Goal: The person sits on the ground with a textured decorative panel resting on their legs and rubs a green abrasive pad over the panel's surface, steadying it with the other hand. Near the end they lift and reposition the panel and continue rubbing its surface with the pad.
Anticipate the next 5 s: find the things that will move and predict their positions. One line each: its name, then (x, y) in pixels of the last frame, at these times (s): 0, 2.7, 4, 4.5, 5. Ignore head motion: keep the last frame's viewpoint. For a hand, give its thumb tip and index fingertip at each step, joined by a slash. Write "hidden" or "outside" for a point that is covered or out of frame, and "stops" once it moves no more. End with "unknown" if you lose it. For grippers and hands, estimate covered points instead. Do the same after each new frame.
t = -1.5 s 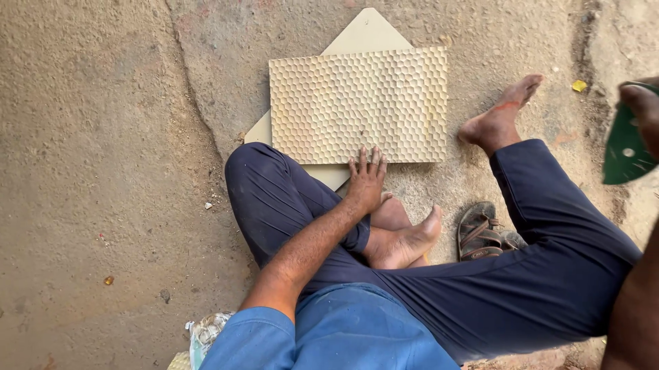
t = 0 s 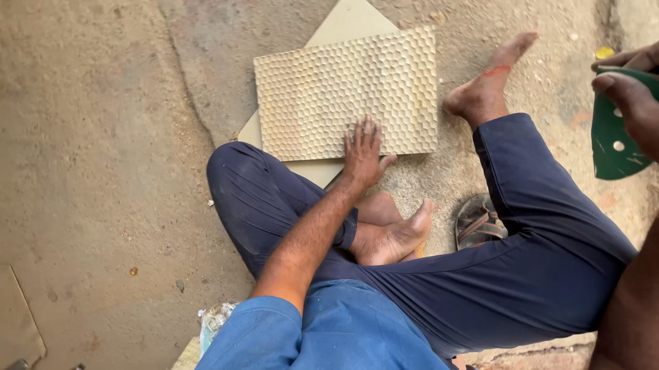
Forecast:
cream honeycomb-textured panel: (347, 96) (335, 124) (335, 124) (335, 124) (345, 84)
green abrasive pad: (621, 128) (485, 137) (414, 162) (410, 165) (422, 142)
left hand: (395, 154)/(376, 122) (357, 141)/(358, 150) (404, 145)/(403, 134) (399, 154)/(403, 147) (367, 128)/(357, 127)
right hand: (607, 73)/(614, 92) (455, 102)/(461, 92) (398, 143)/(396, 138) (395, 149)/(392, 140) (422, 116)/(419, 110)

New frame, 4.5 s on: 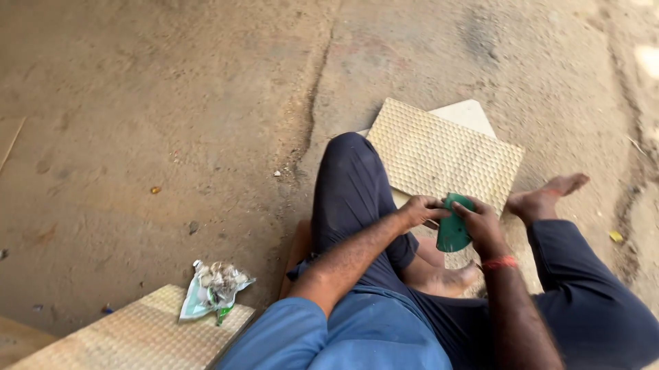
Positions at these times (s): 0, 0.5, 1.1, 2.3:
cream honeycomb-textured panel: (443, 159) (440, 146) (436, 131) (420, 126)
green abrasive pad: (454, 223) (465, 214) (469, 189) (439, 213)
left hand: (449, 212)/(449, 211) (424, 186)/(414, 182) (440, 147)/(438, 125) (426, 152)/(425, 135)
right hand: (456, 204)/(453, 199) (475, 197)/(473, 192) (481, 175)/(472, 177) (435, 200)/(440, 207)

